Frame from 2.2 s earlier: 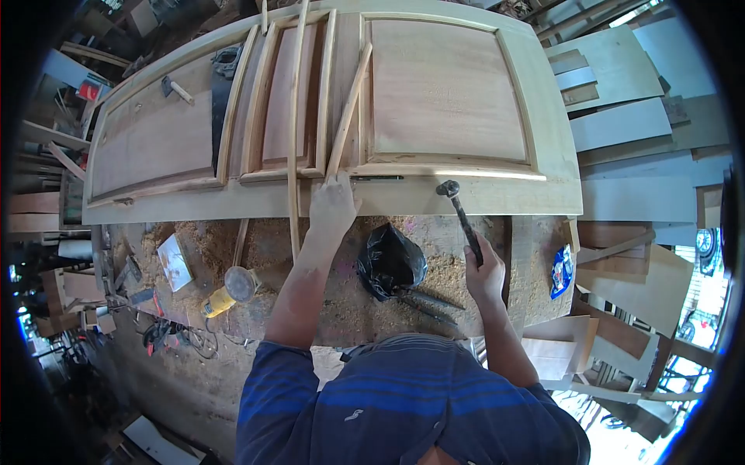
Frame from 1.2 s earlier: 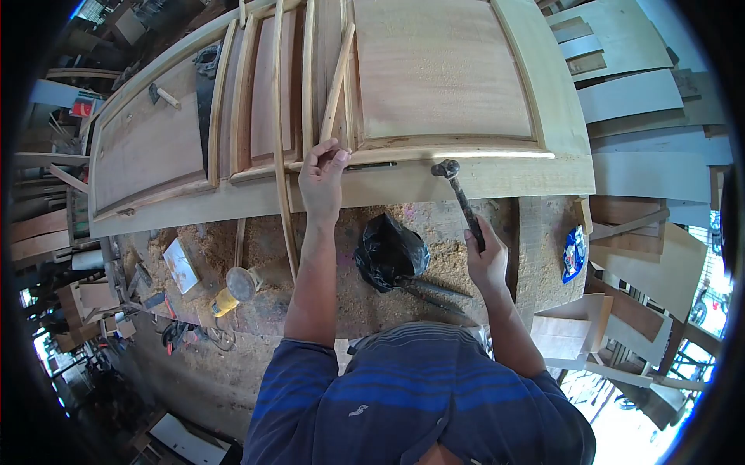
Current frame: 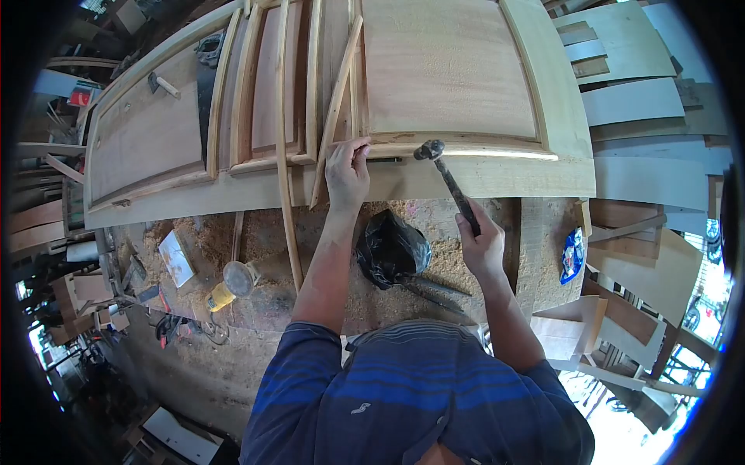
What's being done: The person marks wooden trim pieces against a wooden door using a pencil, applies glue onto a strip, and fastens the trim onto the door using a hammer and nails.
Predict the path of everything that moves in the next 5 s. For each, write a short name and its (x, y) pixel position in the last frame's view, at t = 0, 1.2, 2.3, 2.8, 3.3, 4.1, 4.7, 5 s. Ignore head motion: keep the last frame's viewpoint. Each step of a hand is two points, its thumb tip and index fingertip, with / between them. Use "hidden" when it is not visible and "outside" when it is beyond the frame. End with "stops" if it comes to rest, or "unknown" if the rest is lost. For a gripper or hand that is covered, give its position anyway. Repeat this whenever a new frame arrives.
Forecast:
dark-handled hammer: (451, 184) (409, 151) (404, 160) (423, 164) (400, 162) (400, 162) (406, 155) (409, 152)
right hand: (460, 217)/(466, 199) (431, 191)/(424, 160) (434, 195)/(422, 164) (444, 201)/(441, 172) (428, 197)/(417, 168) (430, 198)/(416, 170) (430, 195)/(424, 167) (434, 196)/(426, 164)

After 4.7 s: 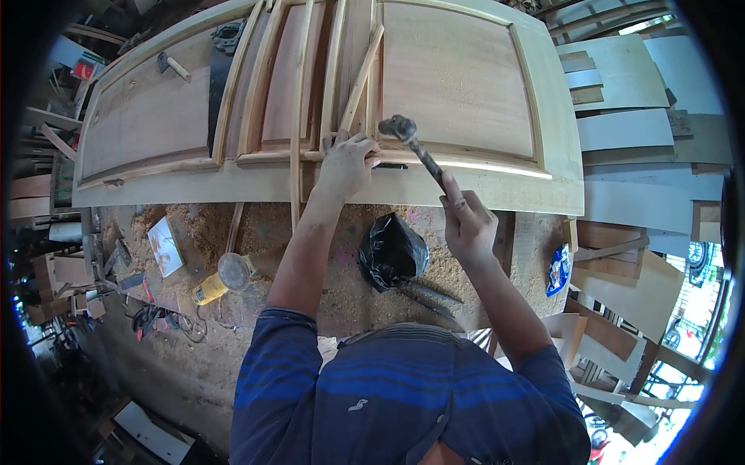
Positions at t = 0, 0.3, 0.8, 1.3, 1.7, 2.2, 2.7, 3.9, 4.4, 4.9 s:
dark-handled hammer: (426, 159) (426, 158) (413, 170) (423, 161) (423, 162) (413, 172) (465, 214) (477, 267) (481, 267) (469, 271)
left hand: (376, 160)/(374, 153) (377, 161)/(375, 153) (375, 161)/(373, 153) (374, 162)/(376, 154) (373, 162)/(374, 152) (373, 160)/(373, 150) (408, 166)/(399, 153) (529, 177)/(525, 166) (528, 181)/(523, 169) (364, 166)/(358, 158)
right hand: (444, 199)/(444, 172) (445, 201)/(444, 170) (440, 204)/(429, 177) (446, 199)/(443, 171) (448, 201)/(442, 172) (444, 209)/(429, 179) (476, 248)/(481, 226) (500, 293)/(508, 273) (494, 291)/(502, 273) (510, 236)/(515, 225)

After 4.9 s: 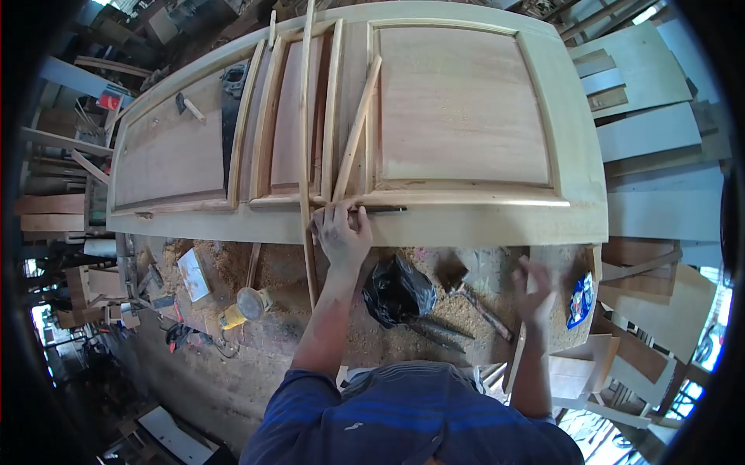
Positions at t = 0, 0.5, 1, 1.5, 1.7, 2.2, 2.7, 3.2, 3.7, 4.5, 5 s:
short wooden trim strip: (355, 134) (355, 134) (355, 134) (355, 134) (355, 134) (355, 134) (355, 134) (355, 134) (340, 153) (341, 137) (335, 148)
long thin wooden strip: (304, 145) (304, 145) (304, 145) (304, 145) (304, 145) (304, 145) (304, 145) (301, 159) (304, 166) stops
mitred wooden moulding piece: (461, 199) (456, 210) (470, 229) (480, 203) (467, 196) stops
left hand: (361, 211)/(354, 203) (361, 203)/(356, 196) (361, 204)/(351, 195) (351, 207)/(346, 203) (347, 209)/(343, 206) (344, 208)/(341, 207) (361, 205)/(358, 200) (306, 235)/(303, 226) (315, 230)/(313, 221) (339, 216)/(333, 209) (336, 270)/(342, 254)
right hand: (518, 276)/(524, 263) (564, 211)/(568, 207) (566, 211)/(571, 206) (564, 213)/(582, 208) (564, 216)/(581, 211) (564, 215)/(574, 208) (556, 205)/(563, 198) (469, 307)/(473, 298) (415, 298)/(416, 291) (373, 222)/(378, 214) (340, 281)/(348, 269)

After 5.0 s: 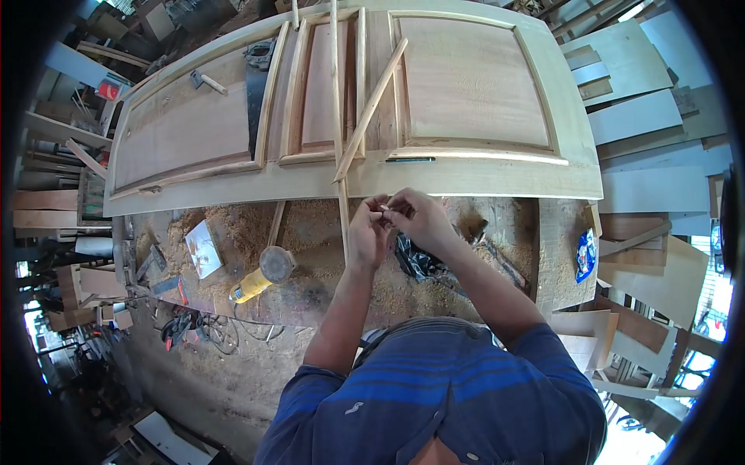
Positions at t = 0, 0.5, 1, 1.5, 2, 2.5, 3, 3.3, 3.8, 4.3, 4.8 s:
black plastic bag: (419, 257) (419, 257) (431, 246) (433, 249) stops
small nail: (383, 209) (416, 232) (428, 240) (439, 247) (442, 255) (434, 249) (452, 272) (450, 270) (448, 263) (450, 262) (438, 250)
left hand: (377, 211)/(381, 198) (412, 235)/(412, 240) (420, 254)/(420, 241) (436, 251)/(432, 243) (437, 253)/(438, 255) (423, 246)/(423, 247) (445, 269)/(446, 270) (444, 268)/(444, 267) (441, 262)/(443, 262) (443, 259)/(444, 259) (435, 246)/(436, 250)
right hand: (388, 215)/(394, 205) (419, 186)/(413, 170) (440, 247)/(444, 241) (445, 251)/(446, 246) (451, 274)/(457, 265) (459, 302)/(470, 290) (468, 318)/(462, 289) (468, 313)/(461, 284) (469, 310)/(466, 279) (456, 319)/(469, 319) (448, 302)/(454, 305)

